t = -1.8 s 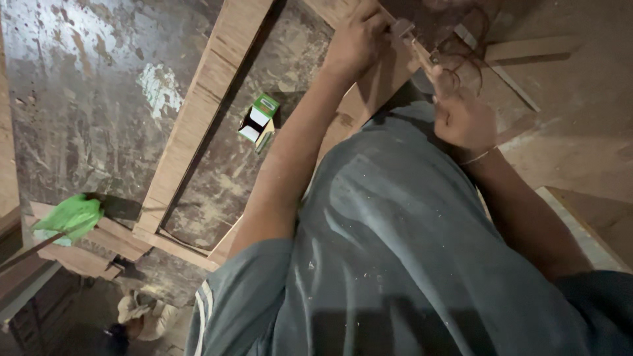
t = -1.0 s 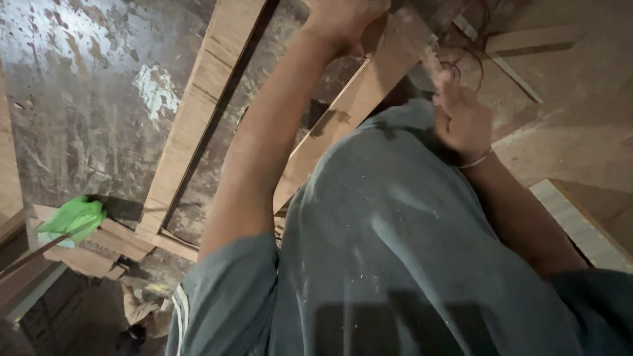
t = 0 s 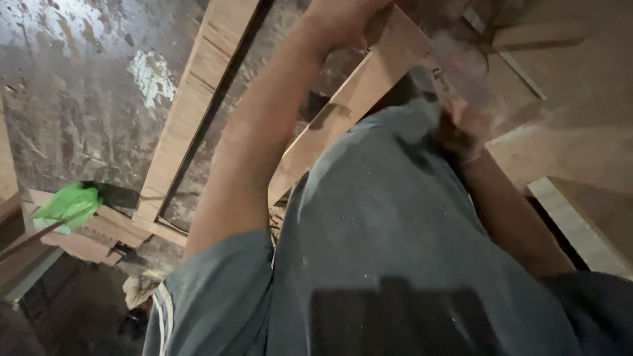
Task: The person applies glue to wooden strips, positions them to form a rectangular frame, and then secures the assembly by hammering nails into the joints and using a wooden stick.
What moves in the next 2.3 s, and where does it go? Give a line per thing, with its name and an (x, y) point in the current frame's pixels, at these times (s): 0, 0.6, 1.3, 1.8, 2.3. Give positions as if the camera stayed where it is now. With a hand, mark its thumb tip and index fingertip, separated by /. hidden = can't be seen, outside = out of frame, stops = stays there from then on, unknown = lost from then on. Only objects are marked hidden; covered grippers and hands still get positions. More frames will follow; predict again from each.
wooden-handled hammer: (455, 77) (452, 88) (506, 137) (443, 39) (396, 28)
right hand: (431, 106)/(429, 86) (428, 99)/(427, 73) (453, 121)/(455, 92) (437, 93)/(465, 51) (411, 98)/(419, 92)

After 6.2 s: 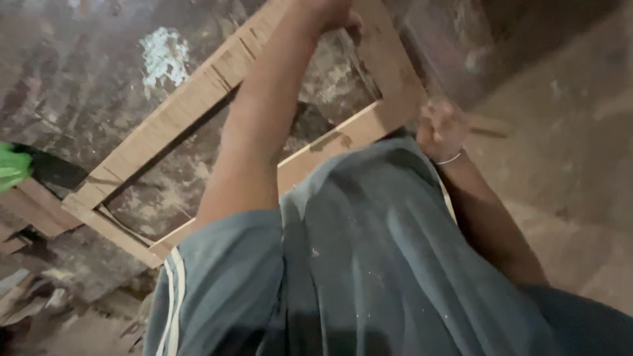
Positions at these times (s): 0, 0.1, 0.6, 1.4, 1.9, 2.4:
wooden-handled hammer: (430, 64) (409, 42) (446, 49) (438, 37) (440, 36) (432, 46)
right hand: (426, 102)/(433, 81) (424, 93)/(429, 66) (442, 103)/(455, 78) (436, 94)/(447, 66) (441, 92)/(454, 66) (439, 109)/(442, 83)

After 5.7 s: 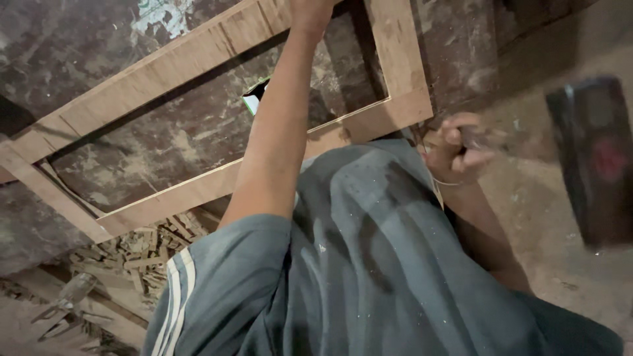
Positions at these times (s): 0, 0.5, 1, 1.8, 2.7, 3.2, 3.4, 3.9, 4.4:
wooden-handled hammer: (529, 148) (414, 49) (434, 73) (432, 78) (444, 80) (425, 75) (429, 72) (432, 76) (436, 90)
right hand: (450, 131)/(497, 145) (424, 104)/(431, 78) (429, 118)/(455, 88) (430, 128)/(439, 95) (442, 130)/(457, 102) (433, 130)/(439, 97) (437, 133)/(443, 102) (435, 133)/(447, 105) (438, 129)/(445, 108)

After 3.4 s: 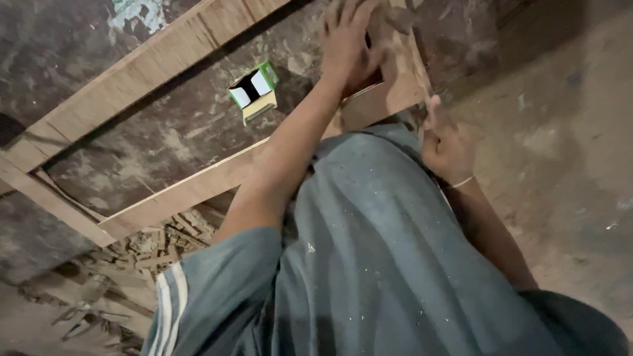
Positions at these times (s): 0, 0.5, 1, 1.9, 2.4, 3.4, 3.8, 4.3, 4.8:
wooden-handled hammer: (419, 65) (423, 69) (428, 83) (464, 63) (450, 63) (441, 60) (434, 58) (431, 47) (450, 72)
left hand: (386, 41)/(378, 7) (391, 54)/outside (395, 57)/outside (394, 55)/outside (335, 46)/(329, 16) (387, 7)/outside outside outside (279, 46)/(280, 22)
right hand: (432, 128)/(435, 97) (430, 127)/(440, 99) (434, 123)/(438, 102) (435, 115)/(441, 95) (436, 118)/(457, 92) (435, 116)/(457, 87) (433, 115)/(453, 83) (434, 114)/(448, 76) (435, 116)/(453, 92)

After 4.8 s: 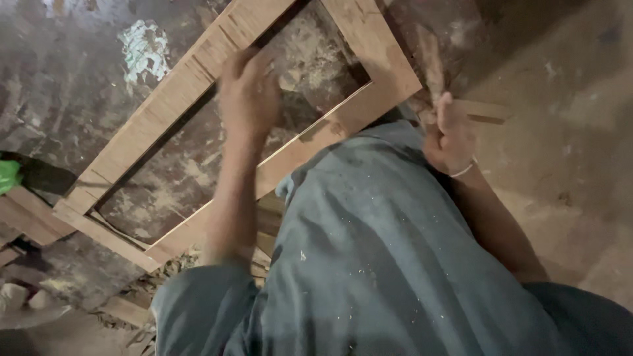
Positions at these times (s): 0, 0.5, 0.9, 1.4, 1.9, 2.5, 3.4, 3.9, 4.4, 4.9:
wooden-handled hammer: (433, 69) (396, 58) (405, 57) (416, 73) (423, 84) (421, 83) (400, 75) (405, 70) (411, 52) (412, 63)
left hand: (273, 78)/(269, 58) (243, 114)/(242, 111) (223, 112)/(220, 111) (345, 78)/(344, 71) (383, 46)/(384, 42) (386, 70)/(358, 23) (381, 64)/(363, 26) (381, 64)/(360, 24) (373, 52)/(368, 24) (378, 60)/(373, 25)
right hand: (431, 113)/(436, 89) (423, 118)/(416, 86) (417, 116)/(422, 106) (422, 116)/(435, 85) (431, 137)/(438, 107) (431, 133)/(435, 102) (405, 120)/(408, 92) (421, 124)/(418, 86) (425, 108)/(427, 73) (424, 119)/(426, 86)

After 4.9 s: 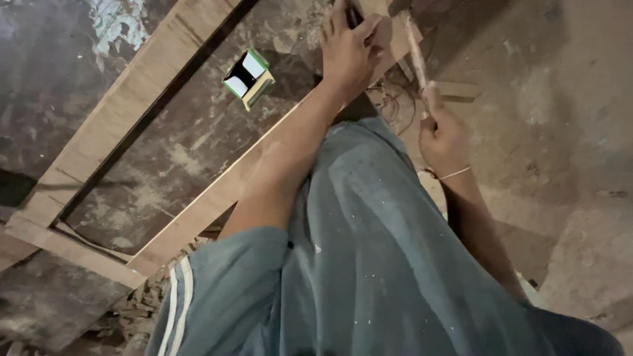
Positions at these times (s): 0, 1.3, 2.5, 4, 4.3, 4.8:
wooden-handled hammer: (416, 57) (439, 66) (414, 61) (403, 69) (412, 74) (413, 97)
small green and white nail box: (249, 78) (249, 78) (249, 78) (280, 22) (291, 29) (291, 29)
left hand: (375, 51)/(373, 13) (382, 24)/(384, 17) (394, 3)/outside (263, 21)/(262, 18) (277, 33)/(278, 29) (376, 39)/(380, 25)
right hand: (425, 117)/(430, 82) (448, 122)/(454, 89) (427, 114)/(426, 86) (399, 124)/(413, 92) (403, 132)/(419, 101) (401, 147)/(424, 122)

